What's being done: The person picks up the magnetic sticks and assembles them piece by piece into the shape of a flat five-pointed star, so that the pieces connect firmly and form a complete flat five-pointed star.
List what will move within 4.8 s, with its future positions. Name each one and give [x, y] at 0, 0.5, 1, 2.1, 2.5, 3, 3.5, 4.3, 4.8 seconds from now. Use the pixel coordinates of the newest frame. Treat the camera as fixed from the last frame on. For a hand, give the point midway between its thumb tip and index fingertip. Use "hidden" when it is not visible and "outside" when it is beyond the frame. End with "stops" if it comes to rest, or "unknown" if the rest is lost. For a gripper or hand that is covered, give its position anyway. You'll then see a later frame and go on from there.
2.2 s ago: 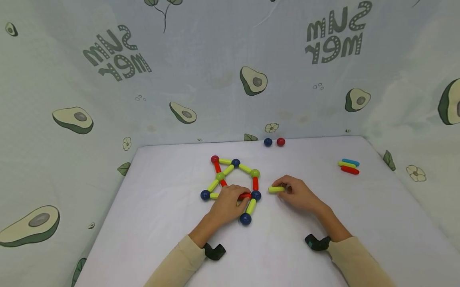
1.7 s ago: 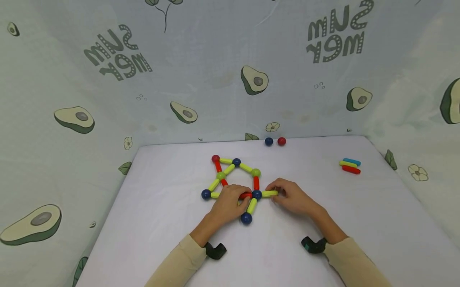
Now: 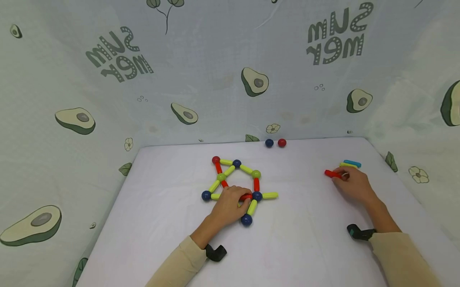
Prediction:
red magnetic stick: [333, 174] [293, 173] [269, 173] [264, 175] [264, 175] [264, 175] [264, 175] [265, 178] [265, 180]
red magnetic ball: [282, 143] [282, 143] [282, 143] [282, 143] [286, 154] [282, 171] [277, 175] [277, 181] [277, 184]
left hand: [259, 198] [260, 198] [260, 200] [260, 200] [259, 200] [259, 200] [272, 195] [277, 192] [278, 193]
right hand: [344, 177] [304, 175] [279, 176] [289, 146] [294, 156] [290, 172] [284, 176] [285, 182] [285, 184]

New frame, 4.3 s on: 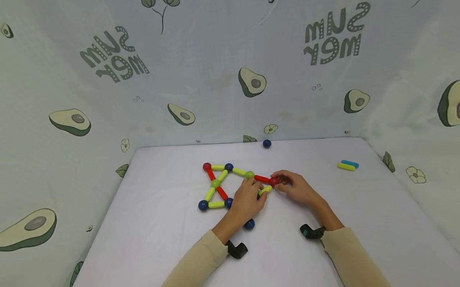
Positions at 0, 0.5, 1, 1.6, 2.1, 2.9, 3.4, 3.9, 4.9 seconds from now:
yellow-green magnetic stick: [265, 191] [265, 192] [265, 193] [257, 205] [244, 214] [244, 219] stops
red magnetic stick: [262, 179] [263, 181] [263, 182] [262, 194] [254, 207] [253, 210] stops
red magnetic ball: [275, 182] [275, 185] [275, 186] [271, 204] [257, 220] [255, 224] stops
yellow-green magnetic stick: [346, 167] [346, 167] [346, 167] [346, 167] [346, 167] [340, 175] [306, 180] [273, 190] [264, 194]
left hand: [274, 193] [275, 194] [271, 192] [262, 201] [251, 208] [255, 204] stops
right hand: [283, 182] [282, 185] [284, 184] [333, 172] [356, 175] [348, 177] [312, 181] [279, 193] [318, 174]

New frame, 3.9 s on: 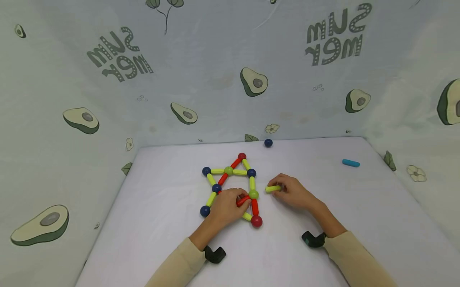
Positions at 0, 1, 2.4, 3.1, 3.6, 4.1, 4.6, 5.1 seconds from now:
yellow-green magnetic stick: [274, 188] [265, 192] stops
light blue magnetic stick: [351, 163] [351, 163] [296, 170] [262, 174] stops
dark blue magnetic ball: [268, 143] [268, 143] [268, 143] [268, 143] [268, 143] [278, 153] [278, 174] [275, 177]
left hand: [257, 200] [257, 200] [256, 200] [256, 201] [256, 201] [257, 201] [257, 201] [269, 195]
right hand: [280, 191] [319, 173] [305, 171] [270, 176] [277, 148] [284, 155] [287, 175] [283, 177]

